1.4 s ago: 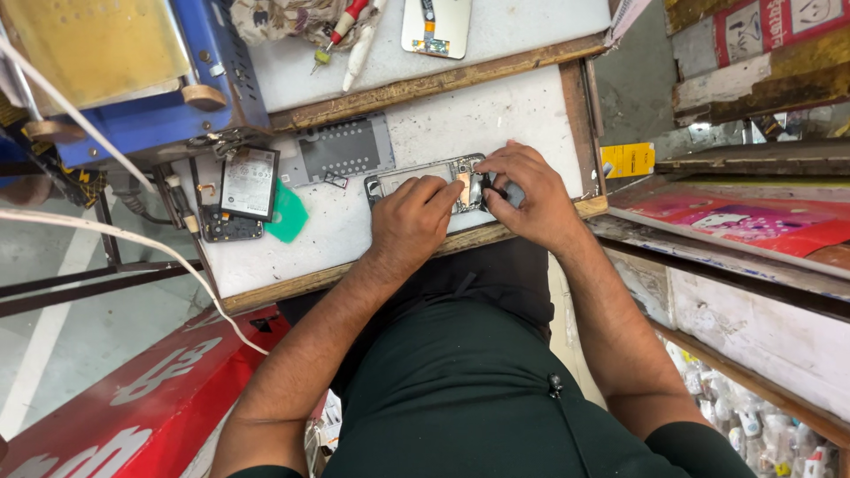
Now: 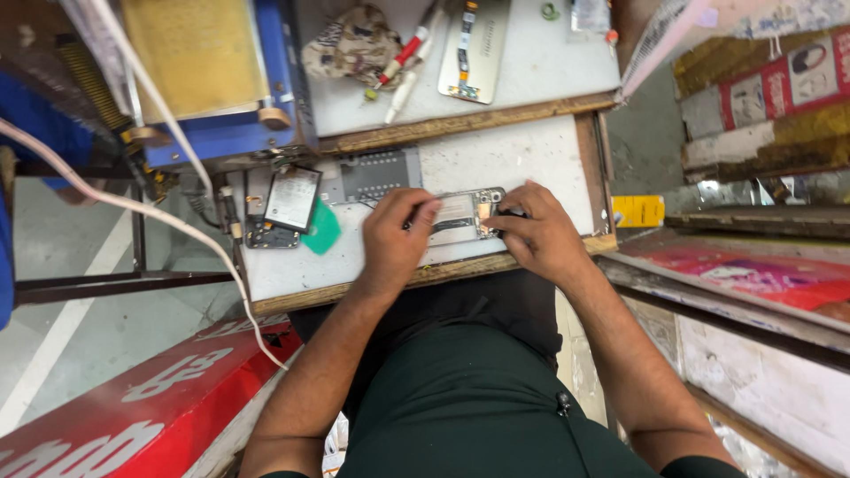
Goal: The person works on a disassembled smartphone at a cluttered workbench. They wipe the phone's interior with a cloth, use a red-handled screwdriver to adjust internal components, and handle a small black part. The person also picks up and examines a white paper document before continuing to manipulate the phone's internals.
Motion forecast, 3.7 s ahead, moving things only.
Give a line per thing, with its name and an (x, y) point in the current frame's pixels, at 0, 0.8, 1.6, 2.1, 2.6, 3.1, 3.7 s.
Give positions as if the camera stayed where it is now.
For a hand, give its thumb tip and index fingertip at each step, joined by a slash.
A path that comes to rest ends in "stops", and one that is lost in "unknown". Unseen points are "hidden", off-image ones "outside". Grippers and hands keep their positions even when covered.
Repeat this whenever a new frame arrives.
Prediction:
white paper sleeve with yellow print: hidden hidden (761, 62) (439, 244) (480, 255) (500, 210) (577, 108)
replacement phone display panel: hidden hidden hidden hidden (405, 236) (385, 241) (388, 252)
left hand: (435, 202)/(429, 196) (420, 261)/(412, 207) (423, 242)/(409, 208) (391, 249)/(394, 224) (413, 257)/(427, 230) (375, 247)/(370, 222) (369, 290)/(353, 283)
right hand: (512, 232)/(490, 221) (514, 208)/(509, 190) (707, 144)/(706, 124) (488, 250)/(481, 225) (489, 307)/(529, 211) (610, 176)/(627, 120) (620, 137)/(656, 101)

